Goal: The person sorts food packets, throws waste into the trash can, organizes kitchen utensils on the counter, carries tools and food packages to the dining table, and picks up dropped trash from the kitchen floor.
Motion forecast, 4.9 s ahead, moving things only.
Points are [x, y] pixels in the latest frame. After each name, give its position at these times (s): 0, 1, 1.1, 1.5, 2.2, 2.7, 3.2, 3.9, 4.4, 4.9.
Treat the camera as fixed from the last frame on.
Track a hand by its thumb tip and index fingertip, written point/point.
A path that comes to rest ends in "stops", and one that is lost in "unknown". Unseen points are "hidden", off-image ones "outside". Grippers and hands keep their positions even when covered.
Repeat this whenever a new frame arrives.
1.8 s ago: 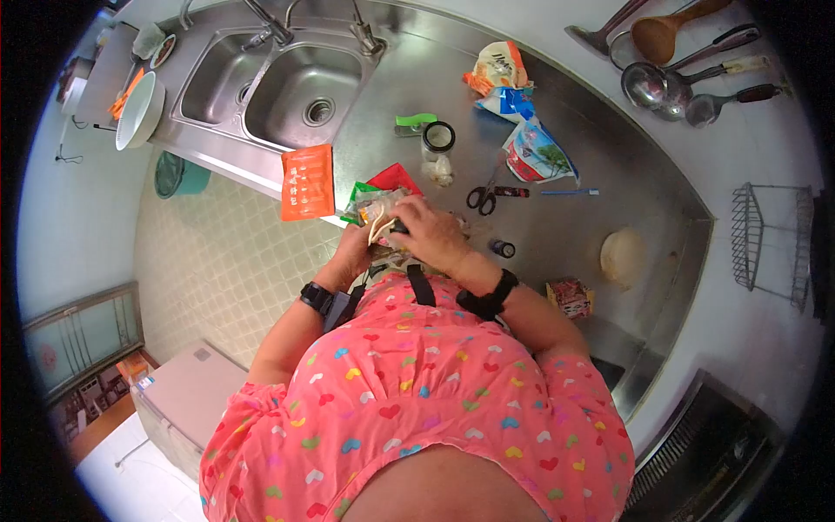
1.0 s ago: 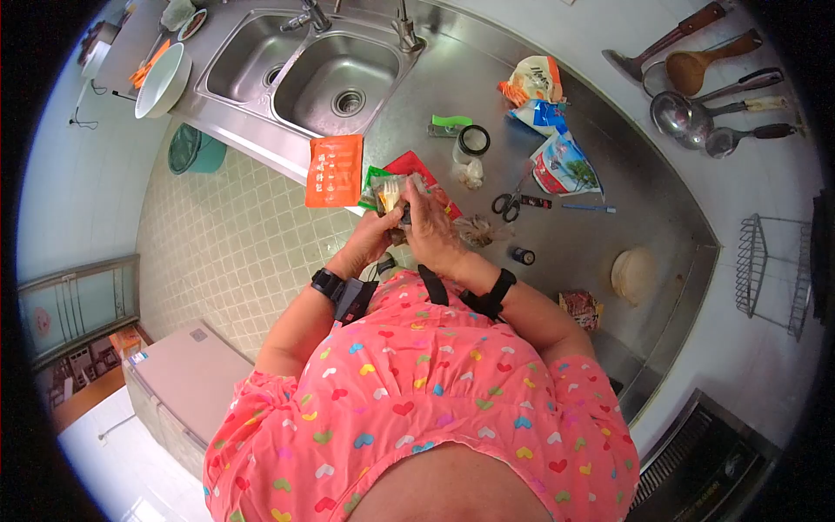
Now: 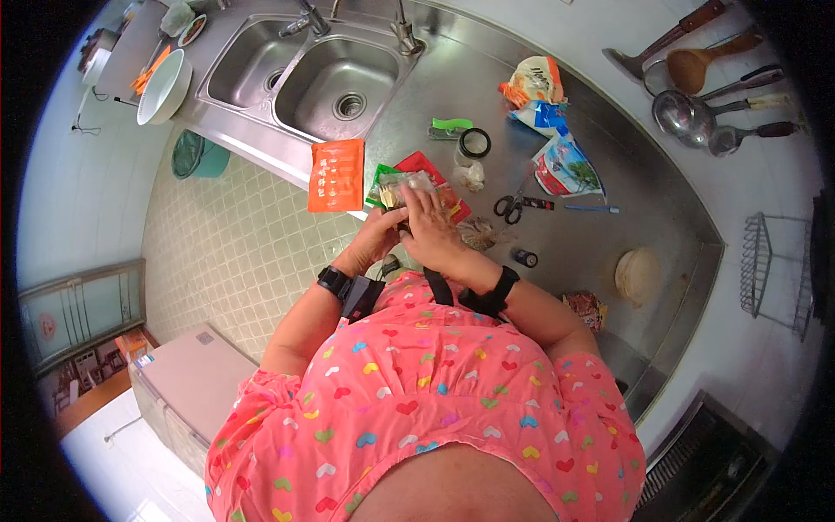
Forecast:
bunch of empty food wrappers: [408, 191] [367, 207] [356, 212] [259, 238] [158, 233] [140, 201] [159, 179] hidden hidden hidden
clear jar with black rim: [472, 147] [483, 135] [478, 130] [334, 170] [166, 200] [147, 169] [163, 153] hidden hidden hidden
left hand: [406, 208]/[414, 195] [342, 226]/[353, 209] [329, 233]/[341, 217] [242, 264]/[251, 247] [152, 250]/[157, 239] [135, 210]/[139, 205] [155, 181]/[159, 178] [178, 179]/[182, 179] [169, 175]/[173, 179] [190, 184]/[200, 183]
right hand: [405, 225]/[408, 189] [484, 144]/[493, 141] [494, 142]/[496, 143] [361, 162]/[356, 164] [169, 186]/[172, 190] [147, 164]/[153, 165] [162, 158]/[167, 154] [176, 171]/[180, 170] [181, 175]/[186, 176] [217, 239]/[225, 240]

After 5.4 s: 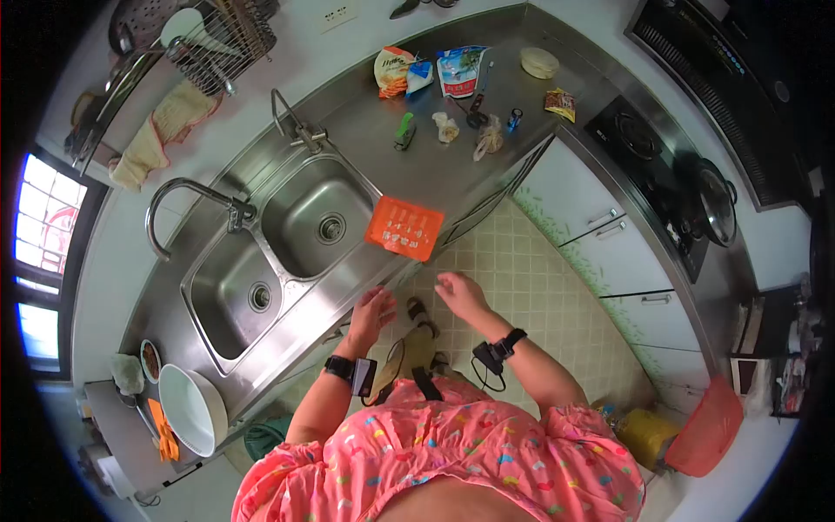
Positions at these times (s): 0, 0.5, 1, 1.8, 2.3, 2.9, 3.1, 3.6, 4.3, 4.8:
orange food packet: [404, 228] [400, 221] [402, 209] [407, 196] [401, 201] [416, 193] [417, 191] [418, 191] [412, 198] [394, 199]
crumpled clear bag with brown contents: [488, 138] [488, 138] [487, 140] [464, 152] [461, 152] [472, 143] [475, 140] [475, 127] [482, 143] [487, 155]
small black and red lighter: [478, 102] [478, 102] [478, 102] [478, 102] [478, 102] [478, 102] [478, 102] [477, 98] [472, 117] [469, 131]
left hand: [382, 295]/[384, 291] [387, 236]/[398, 239] [404, 208]/[400, 207] [406, 195]/[402, 197] [398, 202]/[398, 202] [407, 195]/[408, 194] [407, 193]/[408, 191] [411, 192]/[412, 190] [406, 199]/[406, 199] [391, 201]/[393, 201]
right hand: [438, 288]/[441, 280] [426, 216]/[431, 201] [479, 139]/[480, 124] [472, 133]/[474, 128] [468, 136]/[471, 134] [483, 129]/[484, 126] [485, 126]/[487, 124] [473, 101]/[485, 109] [474, 123]/[482, 120] [472, 135]/[482, 134]

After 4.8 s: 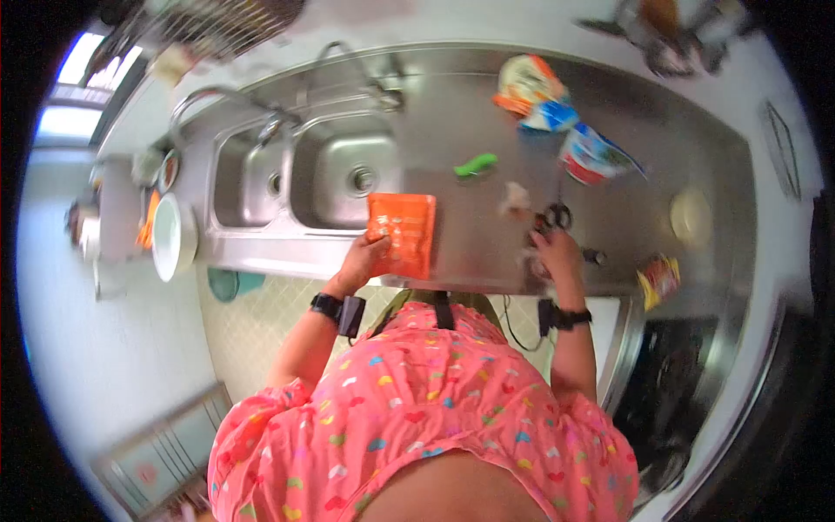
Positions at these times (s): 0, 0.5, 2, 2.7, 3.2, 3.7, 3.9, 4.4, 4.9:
orange food packet: [399, 235] [328, 254] hidden hidden hidden hidden hidden hidden hidden
crumpled clear bag with brown contents: [532, 264] [468, 217] [405, 240] [439, 231] stops
metal steamer with pink strainer: hidden hidden hidden hidden hidden hidden hidden [293, 204] [426, 157]
left hand: [387, 241]/[393, 238] [324, 260]/[325, 253] [287, 247]/[300, 242] unknown
right hand: [537, 236]/[552, 241] [455, 193]/[462, 192] [409, 232]/[425, 227] [455, 219]/[468, 204] [451, 254]/[467, 242] [426, 254]/[441, 241] [411, 234]/[424, 219] [363, 232]/[374, 217] [439, 253]/[452, 239]

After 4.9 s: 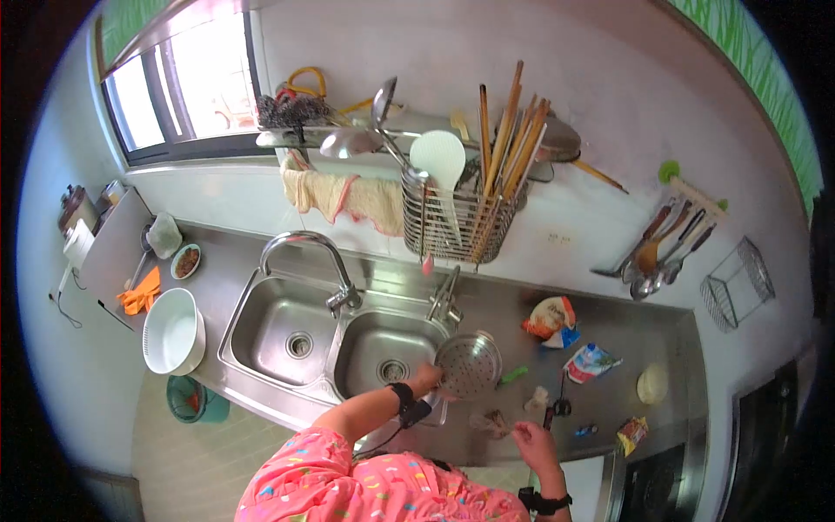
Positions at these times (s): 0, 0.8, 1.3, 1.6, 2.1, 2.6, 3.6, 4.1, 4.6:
metal steamer with pink strainer: [467, 365] [494, 366] stops
clear plastic bag with plastic forks: [459, 124] [459, 124] [464, 107] [466, 96] [426, 41] [333, 121] [361, 360] [366, 366] [378, 367]
steel wool scrubber: [292, 111] [292, 111] [292, 111] [292, 111] [292, 111] [292, 111] [296, 303] [251, 276] [303, 340]
left hand: [447, 377]/[441, 376] [374, 382]/[383, 389] [311, 363]/[324, 370] [305, 352]/[317, 357] [309, 341]/[320, 343] [227, 195]/[220, 158] [263, 294]/[268, 297] [211, 216]/[204, 210] [321, 116]/[337, 95]
right hand: [512, 433]/[517, 425] [426, 67]/[439, 64] [475, 124]/[478, 114] [472, 98]/[477, 91] [431, 38]/[443, 32] [333, 173]/[318, 146] [376, 375]/[372, 360] [375, 377]/[376, 363] [386, 378]/[390, 365]

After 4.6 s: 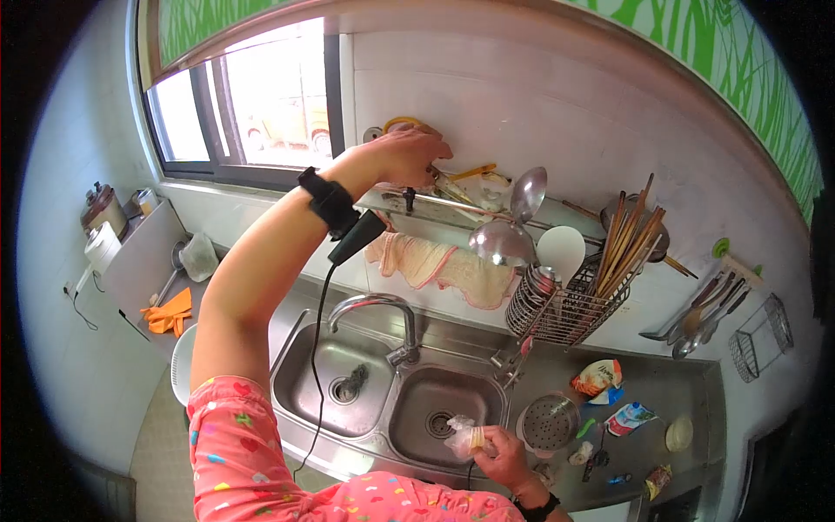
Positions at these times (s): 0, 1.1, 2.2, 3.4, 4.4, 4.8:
clear plastic bag with plastic forks: [466, 437] [457, 445] [364, 426] [346, 391] [450, 425] [446, 421]
red and yellow scissors: [410, 128] [252, 236] [276, 328] [260, 327] stops
yellow-handled utensil: [472, 171] [275, 166] [277, 301] [379, 366] [493, 413] [490, 407]
left hand: [429, 180]/[446, 157] [270, 201]/[281, 193] [280, 315]/[280, 316] [332, 380]/[336, 366] [459, 205]/[499, 194] [463, 201]/[472, 186]
right hand: [475, 449]/[481, 437] [465, 459]/[468, 446] [355, 429]/[361, 420] [351, 388]/[352, 366] [467, 432]/[466, 419] [463, 426]/[464, 412]

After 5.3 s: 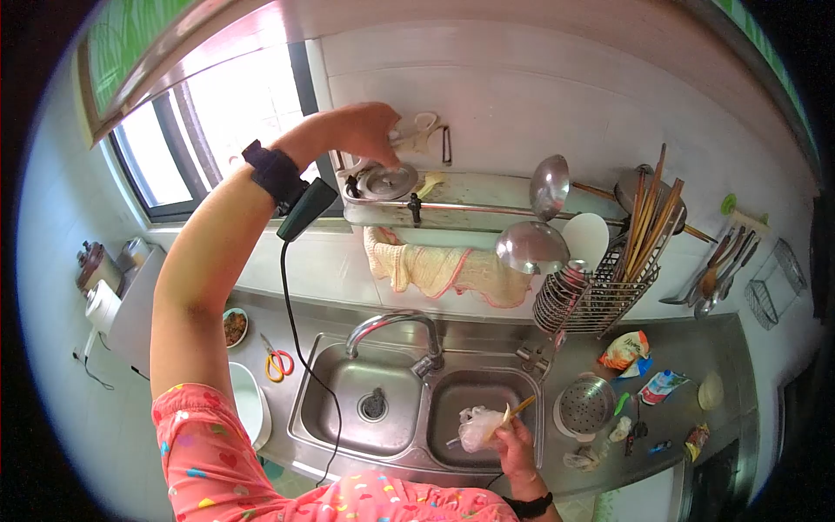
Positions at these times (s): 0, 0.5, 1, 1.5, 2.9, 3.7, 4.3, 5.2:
clear plastic bag with plastic forks: [481, 427] [479, 426] [467, 430] [439, 424] [468, 440] [394, 446] [365, 446] [391, 431]
yellow-handled utensil: [523, 406] [519, 406] [503, 408] [472, 397] [508, 420] [417, 406] [379, 407] [400, 406]
white peelers: [415, 136] [413, 145] [230, 239] [285, 332] [448, 156] [337, 414] [324, 432] [344, 407]
round metal drain cover: [388, 180] [392, 175] [243, 254] [291, 347] stops
cream plastic fork: [429, 185] [429, 185] [429, 185] [429, 185] hidden [354, 421] [337, 437] hidden
left hand: [388, 165]/[388, 142] [391, 176]/[394, 151] [240, 254]/[241, 248] [292, 343]/[289, 343] [418, 180]/[411, 168] [345, 432]/[359, 418] [334, 439]/[351, 432] [348, 405]/[356, 401]
right hand: [500, 430]/[497, 416] [497, 430]/[494, 418] [485, 431]/[482, 418] [452, 422]/[452, 410] [485, 443]/[481, 431] [407, 445]/[400, 434] [374, 443]/[371, 435] [395, 413]/[391, 415]

